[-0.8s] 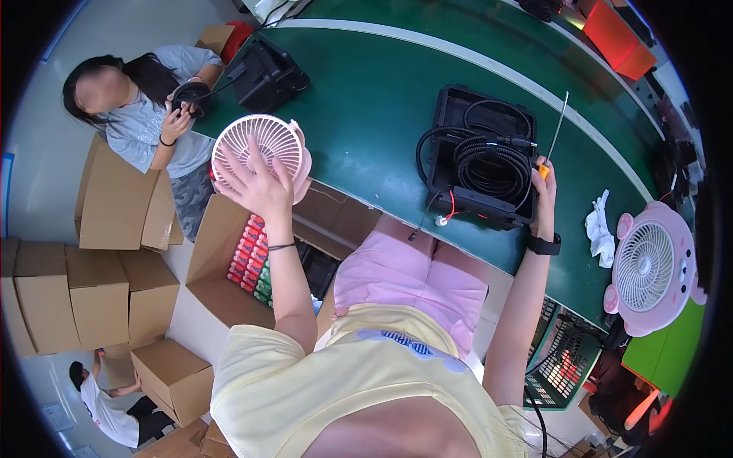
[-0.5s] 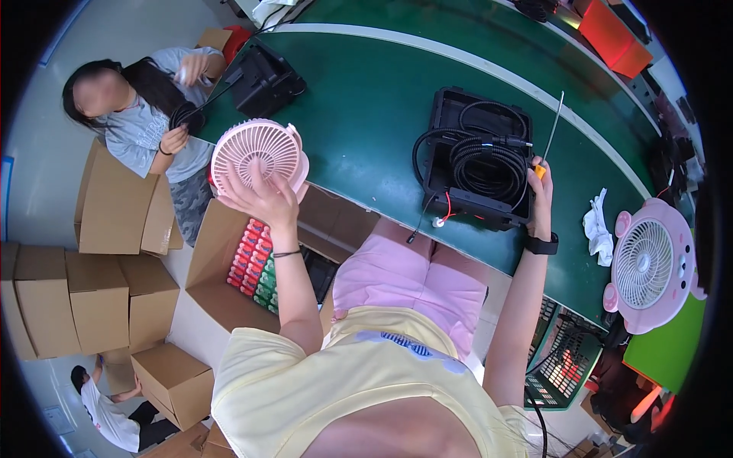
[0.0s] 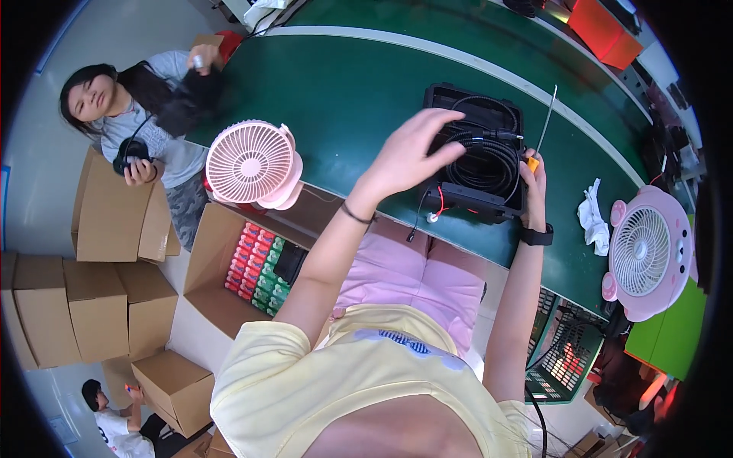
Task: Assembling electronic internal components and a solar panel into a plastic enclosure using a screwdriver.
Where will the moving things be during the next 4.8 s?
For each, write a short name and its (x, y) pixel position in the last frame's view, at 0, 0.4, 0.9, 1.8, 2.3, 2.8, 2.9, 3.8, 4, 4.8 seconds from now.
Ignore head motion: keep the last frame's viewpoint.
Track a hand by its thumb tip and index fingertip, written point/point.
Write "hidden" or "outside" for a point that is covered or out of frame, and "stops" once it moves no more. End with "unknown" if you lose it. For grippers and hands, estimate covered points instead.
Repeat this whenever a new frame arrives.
black plastic enclosure with hinged lid: (474, 156) (475, 157) (473, 160) (469, 162) (469, 161) (475, 161) (473, 160) (475, 179) (481, 168) (477, 166)
orange-handled screwdriver: (538, 149) (540, 151) (545, 158) (542, 161) (547, 162) (548, 164) (547, 164) (569, 148) (588, 171) (577, 184)
coiled black cable: (483, 163) (474, 141) (387, 106) stops
red wire with white connector: (439, 208) (439, 208) (439, 208) (447, 218) (414, 195) (482, 182) (501, 206) (488, 223) (498, 207) (474, 172)
left hand: (459, 154)/(458, 120) (462, 148)/(462, 119) (369, 171)/(358, 140) (414, 218)/(429, 220) (406, 200)/(413, 183) (450, 189)/(477, 169) (477, 206)/(503, 174) (462, 235)/(502, 226) (468, 235)/(499, 209) (439, 212)/(448, 185)
right hand: (519, 161)/(524, 152) (519, 165)/(524, 154) (515, 173)/(530, 157) (513, 175)/(528, 162) (517, 173)/(532, 160) (517, 174)/(533, 164) (516, 176)/(532, 167) (537, 154)/(552, 155) (540, 166)/(566, 172) (524, 179)/(555, 187)

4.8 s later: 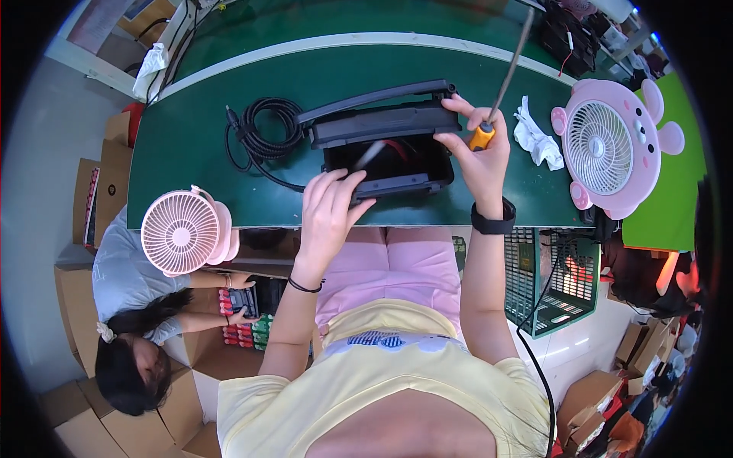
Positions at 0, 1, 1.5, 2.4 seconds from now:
orange-handled screwdriver: (494, 112) (490, 123) (474, 117) (473, 147)
left hand: (368, 201)/(362, 173) (365, 203)/(321, 191) (358, 179)/(330, 150) (348, 158)/(322, 132)
right hand: (434, 133)/(471, 127) (441, 142)/(465, 141) (439, 126)/(453, 134) (427, 151)/(453, 159)

